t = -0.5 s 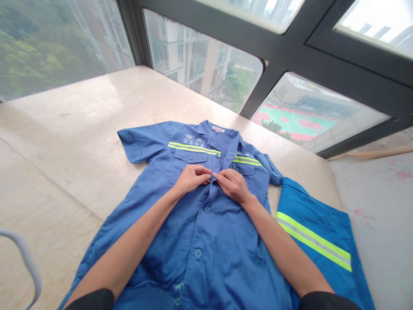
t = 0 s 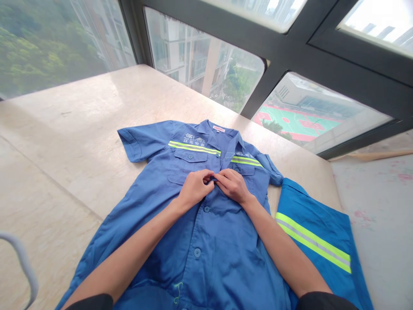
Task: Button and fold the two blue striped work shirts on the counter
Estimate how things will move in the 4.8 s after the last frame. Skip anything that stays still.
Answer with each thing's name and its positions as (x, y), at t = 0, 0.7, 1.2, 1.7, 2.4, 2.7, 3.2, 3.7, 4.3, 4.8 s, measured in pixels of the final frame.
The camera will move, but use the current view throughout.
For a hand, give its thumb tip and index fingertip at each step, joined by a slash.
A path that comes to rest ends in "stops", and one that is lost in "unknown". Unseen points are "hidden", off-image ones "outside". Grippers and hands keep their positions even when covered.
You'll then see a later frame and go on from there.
left hand: (212, 183)/(216, 175) (210, 181)/(215, 179) (210, 181)/(214, 180) (211, 180)/(214, 178) (211, 179)/(213, 176) (211, 177)/(214, 177) (210, 177)/(210, 180) (209, 178)/(212, 177) (210, 179)/(212, 173) (214, 194)/(210, 170)
right hand: (217, 181)/(211, 177) (218, 178)/(211, 178) (218, 177)/(212, 178) (217, 176)/(211, 176) (217, 176)/(217, 184) (215, 179)/(217, 184) (216, 178)/(218, 183) (213, 176)/(218, 180) (214, 175)/(217, 179) (217, 192)/(215, 180)

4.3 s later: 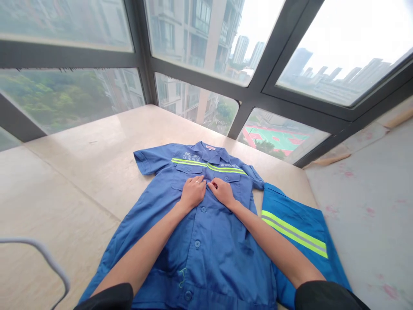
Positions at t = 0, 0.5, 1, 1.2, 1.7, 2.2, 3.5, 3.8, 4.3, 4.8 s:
left hand: (206, 187)/(207, 182) (209, 198)/(205, 180) (208, 201)/(204, 181) (208, 198)/(204, 182) (203, 172)/(204, 170) (206, 172)/(209, 171) (212, 165)/(212, 166) (212, 166)/(213, 166) (212, 166)/(214, 165) (209, 172)/(214, 167)
right hand: (209, 183)/(211, 187) (212, 197)/(210, 188) (211, 198)/(215, 185) (211, 199)/(215, 186) (216, 185)/(215, 177) (213, 171)/(205, 168) (215, 169)/(212, 170) stops

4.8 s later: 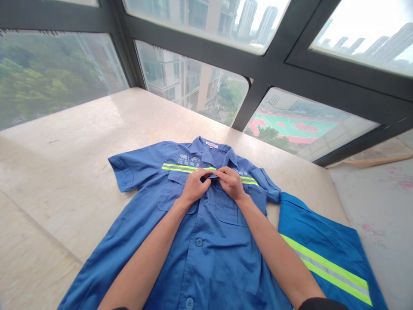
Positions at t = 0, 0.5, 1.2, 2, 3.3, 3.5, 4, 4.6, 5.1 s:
left hand: (208, 180)/(215, 173) (207, 179)/(216, 174) (208, 178)/(216, 174) (209, 178)/(215, 174) (211, 172)/(212, 175) (209, 172)/(211, 174) (206, 171)/(207, 174) (205, 174)/(206, 168) (204, 174)/(203, 160)
right hand: (219, 175)/(210, 173) (220, 174)/(210, 175) (218, 172)/(216, 169) (217, 170)/(220, 167) (212, 176)/(213, 179) (212, 176)/(213, 178) (212, 176)/(213, 179) (209, 176)/(215, 180) (218, 170)/(222, 163)

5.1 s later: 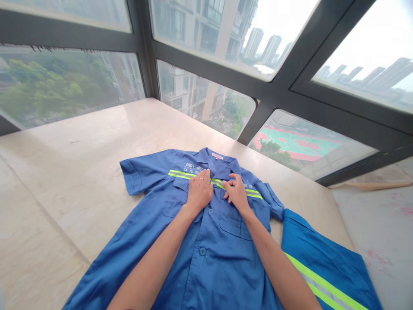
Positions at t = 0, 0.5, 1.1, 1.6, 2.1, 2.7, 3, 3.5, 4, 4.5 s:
blue short-sleeved work shirt with thin reflective stripes: (203, 239) (204, 239) (196, 228) (192, 223) (191, 224) (191, 226) (188, 223) (193, 229) (193, 232) (193, 234)
left hand: (211, 184)/(210, 170) (218, 186)/(216, 175) (215, 181)/(211, 168) (214, 179)/(210, 166) (213, 178)/(210, 165) (256, 256)/(252, 216) unknown
right hand: (224, 181)/(228, 175) (220, 183)/(217, 175) (238, 177)/(240, 163) (270, 182)/(272, 187) (276, 194)/(280, 189) (277, 178)/(282, 179) (276, 176)/(278, 179) (257, 223)/(265, 219) (256, 240)/(264, 238) (262, 247)/(268, 248)

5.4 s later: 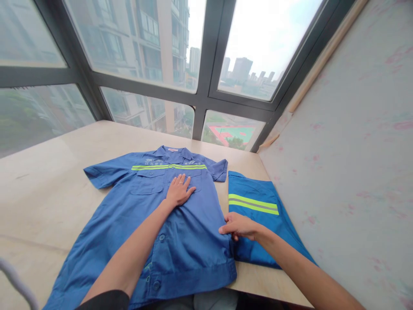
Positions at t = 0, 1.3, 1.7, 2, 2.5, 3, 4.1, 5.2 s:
left hand: (195, 188)/(190, 178) (195, 189)/(190, 180) (207, 172)/(204, 167) (205, 176)/(203, 167) (211, 180)/(202, 163) (204, 172)/(204, 165) (206, 169)/(203, 163) (118, 170)/(112, 172)
right hand: (218, 233)/(223, 230) (228, 217)/(230, 217) (221, 168)/(225, 164) (225, 172)/(226, 168) (221, 156)/(226, 155) (198, 161)/(199, 157) (199, 208)/(200, 190) (139, 188)/(137, 180)

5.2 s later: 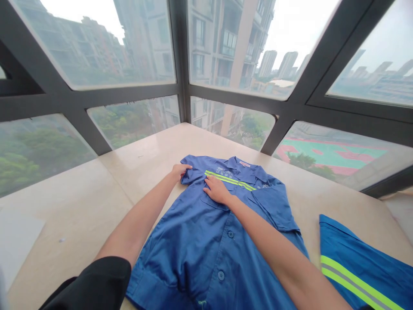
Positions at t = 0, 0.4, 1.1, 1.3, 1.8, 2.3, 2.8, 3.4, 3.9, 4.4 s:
left hand: (192, 167)/(187, 167) (224, 171)/(219, 169) (211, 164)/(207, 163) (207, 162)/(207, 161) (202, 185)/(197, 180) (196, 177)/(192, 178) (195, 177)/(191, 176) (195, 180)/(189, 180) (205, 171)/(205, 164) (225, 182)/(222, 171)
right hand: (204, 189)/(204, 181) (220, 176)/(218, 175) (219, 191)/(221, 189) (226, 191)/(224, 186) (223, 198)/(219, 187) (222, 199)/(216, 186) (220, 200)/(213, 187) (223, 198)/(220, 186) (221, 200)/(219, 188) (253, 179)/(256, 172)

